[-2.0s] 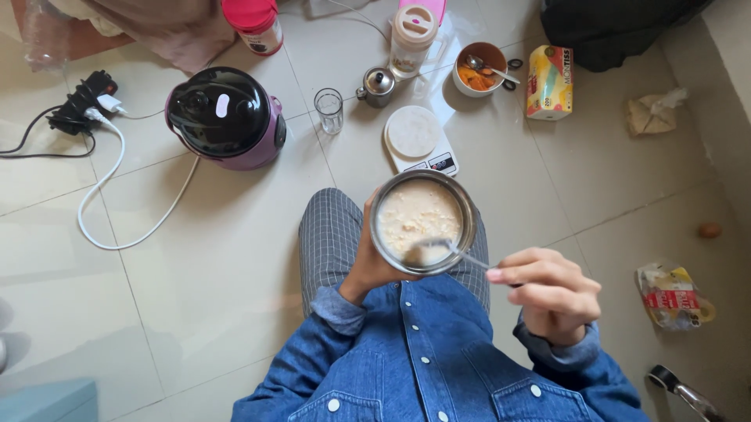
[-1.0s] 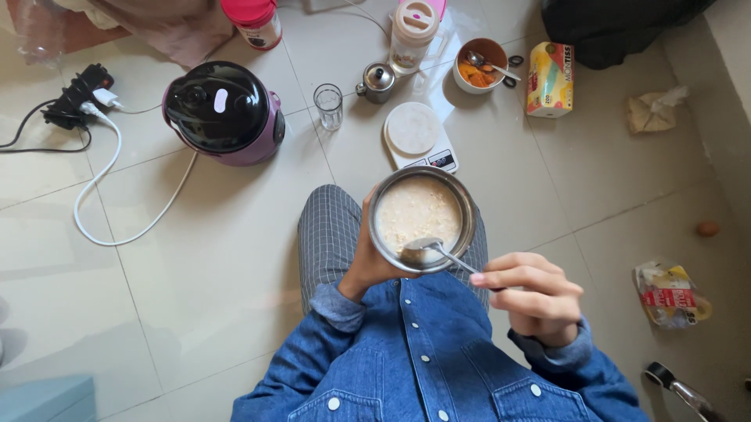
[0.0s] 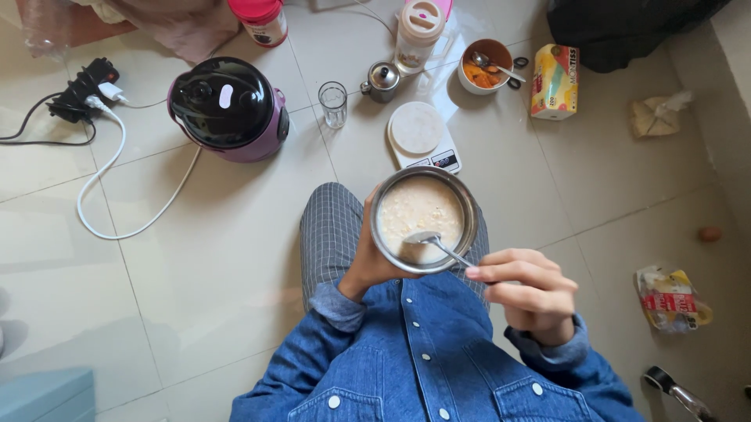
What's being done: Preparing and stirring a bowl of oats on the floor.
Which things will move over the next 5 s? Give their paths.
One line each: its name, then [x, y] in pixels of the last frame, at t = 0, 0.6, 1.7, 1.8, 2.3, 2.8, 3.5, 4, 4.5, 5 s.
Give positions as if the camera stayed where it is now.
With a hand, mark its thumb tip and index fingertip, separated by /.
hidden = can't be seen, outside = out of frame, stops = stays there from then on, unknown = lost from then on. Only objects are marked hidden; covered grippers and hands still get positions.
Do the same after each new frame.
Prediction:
long metal spoon: [458, 257] [444, 239] [472, 243] [483, 257] [482, 234] [475, 232] [450, 236] [480, 238] [475, 231] [478, 225]
right hand: [491, 280]/[491, 286] [468, 264]/[473, 265] [513, 273]/[515, 281] [529, 290]/[531, 292] [534, 249]/[530, 259] [520, 247]/[516, 255] [484, 261]/[475, 255] [528, 273]/[510, 256] [521, 257]/[505, 254] [522, 270]/[506, 251]

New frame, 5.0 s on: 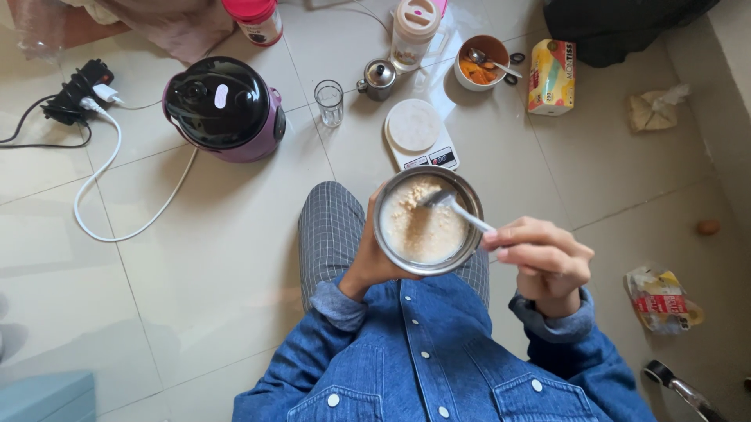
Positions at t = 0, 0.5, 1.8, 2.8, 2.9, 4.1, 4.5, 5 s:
long metal spoon: [476, 222] [470, 261] [498, 188] [482, 216] [482, 202] [478, 203] [478, 194] [479, 223]
right hand: [521, 266]/[505, 247] [522, 297]/[502, 284] [540, 172]/[521, 174] [544, 243]/[527, 233] [538, 231]/[522, 220] [562, 174]/[537, 182] [559, 166]/[538, 174] [548, 192]/[527, 203]

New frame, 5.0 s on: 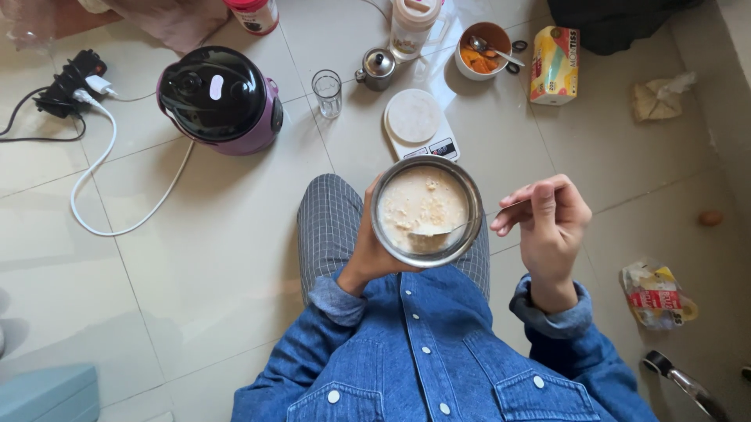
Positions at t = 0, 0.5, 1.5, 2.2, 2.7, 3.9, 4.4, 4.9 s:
long metal spoon: [479, 218] [478, 193] [487, 189] [499, 222] [471, 187] [452, 182] [470, 219] [486, 202]
right hand: [549, 186]/[528, 198] [562, 161]/[541, 169] [578, 167]/[554, 174] [576, 216]/[551, 209] [529, 197]/[509, 188] [492, 155]/[485, 173] [523, 191]/[500, 202] [555, 185]/[531, 189]

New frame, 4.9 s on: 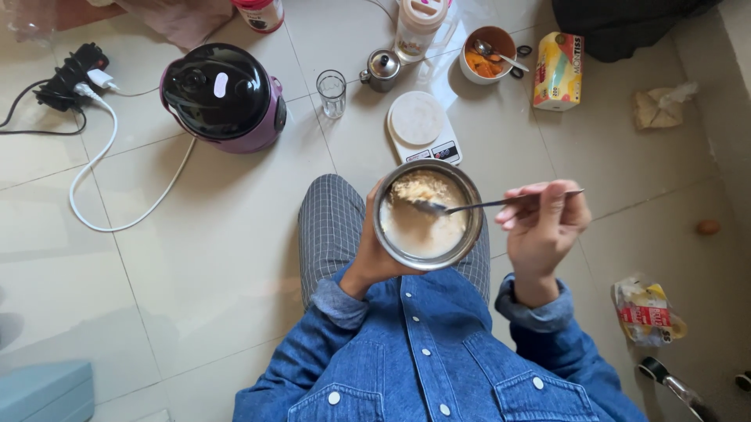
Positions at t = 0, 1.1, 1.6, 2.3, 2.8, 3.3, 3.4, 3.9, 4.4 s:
long metal spoon: [490, 203] [481, 223] [466, 237] [463, 233] [467, 231] [466, 234] [472, 230] [476, 207] [481, 195]
right hand: [560, 188]/[536, 191] [540, 255]/[525, 237] [531, 260]/[512, 257] [519, 251]/[504, 258] [507, 266]/[503, 275] [500, 262]/[496, 269] [522, 268]/[519, 274] [551, 200]/[526, 196] [555, 185]/[532, 187]

